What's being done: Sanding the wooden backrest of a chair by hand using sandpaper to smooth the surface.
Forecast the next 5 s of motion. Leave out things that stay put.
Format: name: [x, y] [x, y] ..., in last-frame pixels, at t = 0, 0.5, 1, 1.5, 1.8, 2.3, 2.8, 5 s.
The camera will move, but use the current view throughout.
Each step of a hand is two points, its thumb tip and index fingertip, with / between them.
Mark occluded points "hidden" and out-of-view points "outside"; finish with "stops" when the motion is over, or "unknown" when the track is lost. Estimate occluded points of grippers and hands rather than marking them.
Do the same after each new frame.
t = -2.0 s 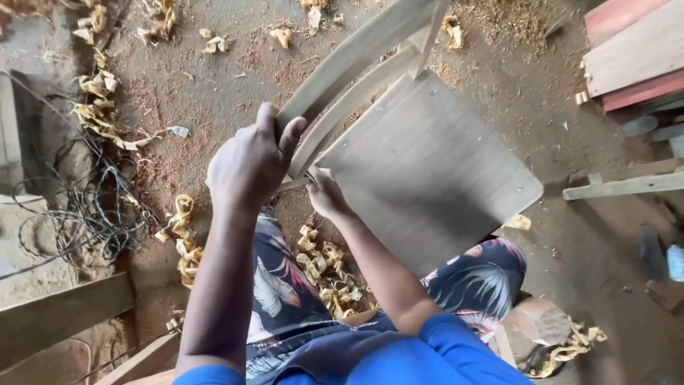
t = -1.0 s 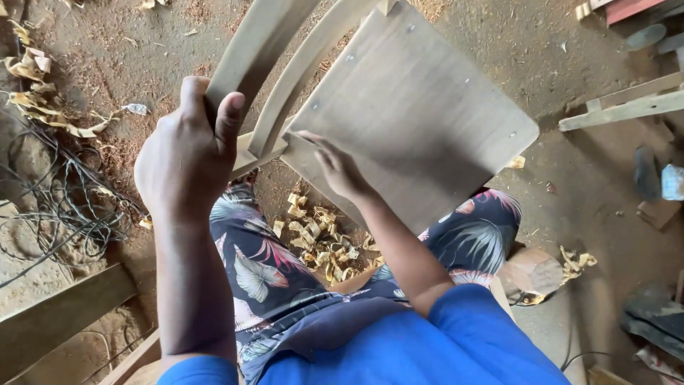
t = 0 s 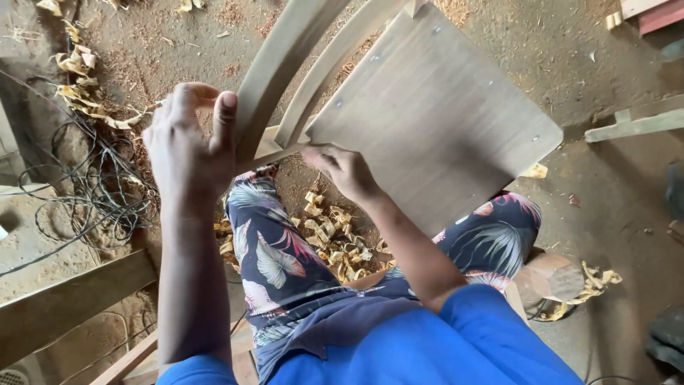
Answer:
wooden chair with curved backrest: [393, 105] [382, 117] [378, 114] [374, 114] [374, 109] [369, 116] [371, 120] [389, 99]
folded piece of sandpaper: [313, 150] [273, 139] [272, 151] [295, 98] [291, 112] [287, 114] [292, 103] [379, 8]
left hand: [227, 92]/[212, 100] [224, 81]/[216, 101] [219, 79]/[217, 101] [218, 74]/[216, 96] [222, 74]/[218, 96] [230, 77]/[223, 97] [233, 65]/[226, 92] [206, 83]/[223, 122]
right hand: [318, 156]/[307, 147] [273, 154]/[262, 138] [279, 160]/[270, 139] [300, 127]/[287, 114] [296, 142]/[280, 125] [302, 136]/[272, 120] [295, 136]/[266, 115] [367, 70]/[339, 34]

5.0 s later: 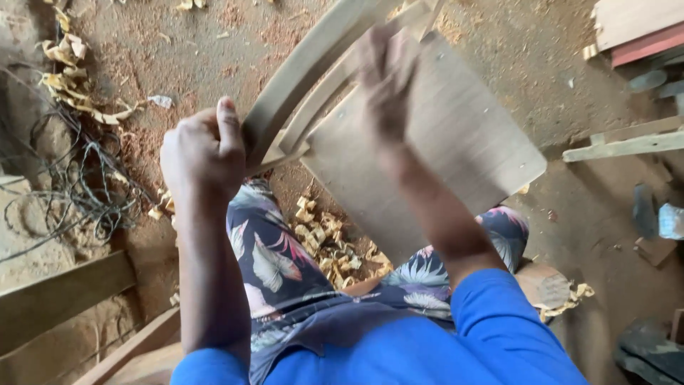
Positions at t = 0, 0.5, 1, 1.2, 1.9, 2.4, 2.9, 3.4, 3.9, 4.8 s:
wooden chair with curved backrest: [393, 123] [377, 126] [361, 127] [366, 138] [359, 139] [369, 129] [377, 127] [372, 133] [384, 124] [383, 130]
folded piece of sandpaper: [381, 43] [314, 119] [387, 26] [387, 33] [386, 23] [328, 91] [340, 65] [303, 111] [343, 59] [299, 113]
left hand: [227, 105]/[237, 141] [230, 97]/[241, 133] [230, 97]/[237, 127] [231, 104]/[235, 130] [234, 108]/[236, 128] [234, 102]/[237, 121] [235, 101]/[236, 116] [234, 96]/[232, 111] [237, 93]/[235, 106] [237, 85]/[232, 98]
right hand: [368, 96]/[344, 63] [339, 121]/[317, 106] [376, 82]/[363, 45] [371, 80]/[366, 47] [367, 88]/[352, 37] [345, 112]/[327, 73] [321, 123]/[309, 91] [318, 138]/[293, 100] [342, 83]/[331, 45] [316, 131]/[302, 97]

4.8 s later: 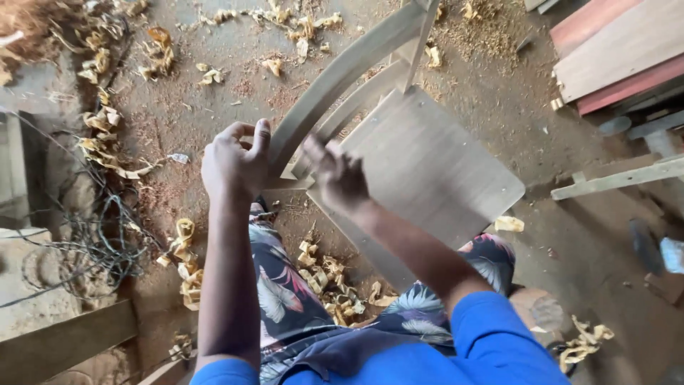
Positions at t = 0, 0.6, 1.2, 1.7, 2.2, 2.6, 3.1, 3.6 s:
wooden chair with curved backrest: [385, 158] [394, 148] [386, 153] [386, 154] [373, 158] [370, 154] [384, 154] [382, 154]
folded piece of sandpaper: [313, 150] [308, 154] [313, 161] [313, 148] [362, 84] [374, 70] [381, 71] [322, 136]
right hand: [328, 165]/[316, 136] [318, 184]/[290, 163] [316, 188]/[302, 165] [313, 180]/[298, 156] [358, 123]/[344, 100] [373, 108]/[360, 75] [376, 100]/[363, 76] [337, 134]/[328, 126]

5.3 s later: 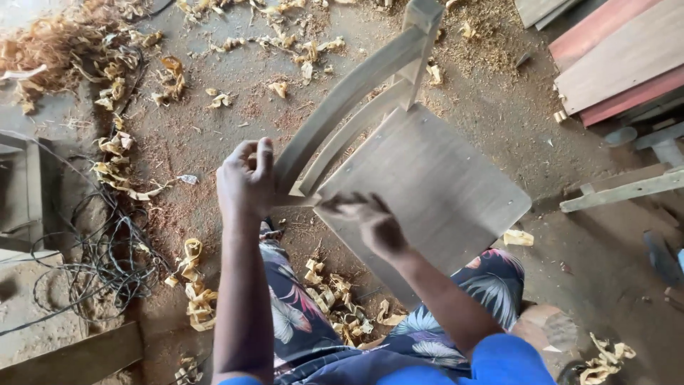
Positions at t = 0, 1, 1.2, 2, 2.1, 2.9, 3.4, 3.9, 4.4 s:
wooden chair with curved backrest: [391, 173] [395, 168] [389, 170] [385, 183] [380, 172] [391, 172] [395, 172] [407, 167] [412, 166]
folded piece of sandpaper: [333, 205] [465, 137] [462, 135] [321, 171] [309, 166] [369, 132] [363, 140] [348, 158] [346, 165]
left hand: [270, 141]/[272, 149] [411, 106]/[396, 72] [375, 139]/[354, 105] [298, 112]/[292, 139] [295, 109]/[292, 143] [313, 117]/[306, 157] [317, 120]/[304, 153] [325, 112]/[306, 144] [330, 111]/[312, 141]
right hand: [352, 208]/[337, 192] [466, 139]/[466, 140] [464, 138]/[465, 141] [333, 182]/[325, 170] [308, 199]/[299, 184] [345, 149]/[361, 131] [339, 159]/[352, 144] [339, 171]/[355, 153] [349, 171]/[354, 151]

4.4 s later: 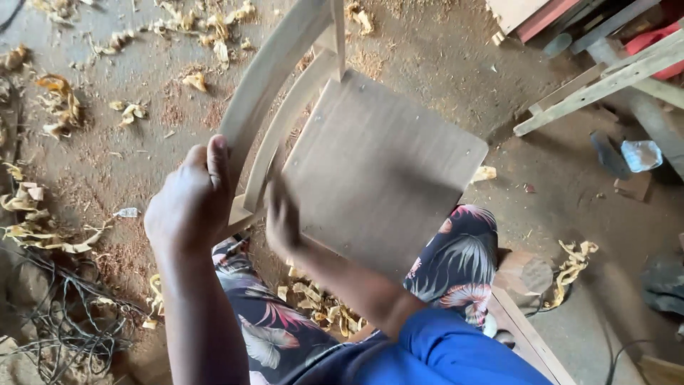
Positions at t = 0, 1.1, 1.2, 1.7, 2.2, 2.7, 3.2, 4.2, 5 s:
wooden chair with curved backrest: [342, 158] [347, 156] [351, 153] [352, 151] [352, 149] [352, 156] [349, 159] [344, 156] [343, 149]
folded piece of sandpaper: [275, 171] [269, 197] [292, 145] [284, 151] [284, 148] [276, 171] [268, 197] [268, 203] [312, 93]
right hand: [279, 178]/[278, 151] [265, 197]/[268, 169] [281, 156]/[287, 127] [278, 154]/[286, 123] [281, 157]/[293, 125] [273, 173]/[280, 139] [266, 197]/[269, 165] [268, 200]/[272, 169] [294, 123]/[306, 98]

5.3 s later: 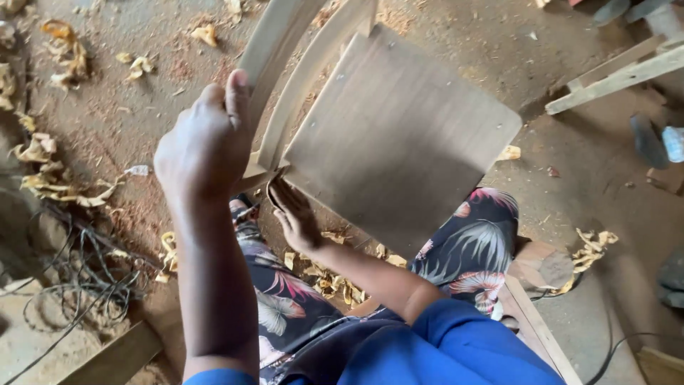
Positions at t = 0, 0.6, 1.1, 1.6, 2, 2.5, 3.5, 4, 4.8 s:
wooden chair with curved backrest: [361, 122] [348, 136] [358, 116] [347, 153] [329, 156] [316, 158] [320, 153] [315, 155] [332, 143]
folded piece of sandpaper: [278, 189] [297, 178] [334, 39] [285, 92] [266, 188] [277, 92] [272, 229] [275, 171] [276, 190]
left hand: [233, 82]/[226, 127] [228, 80]/[225, 126] [234, 67]/[229, 106] [206, 182]/[207, 207] [209, 158]/[209, 188] [222, 167]/[203, 186] [243, 167]/[211, 174] [240, 166]/[214, 173] [248, 161]/[221, 173]
right hand: [278, 195]/[278, 171] [285, 183]/[283, 159] [315, 60]/[335, 32] [256, 106]/[282, 68] [247, 192]/[265, 157] [267, 104]/[285, 82] [271, 235]/[265, 207] [272, 180]/[265, 154] [272, 187]/[276, 152]

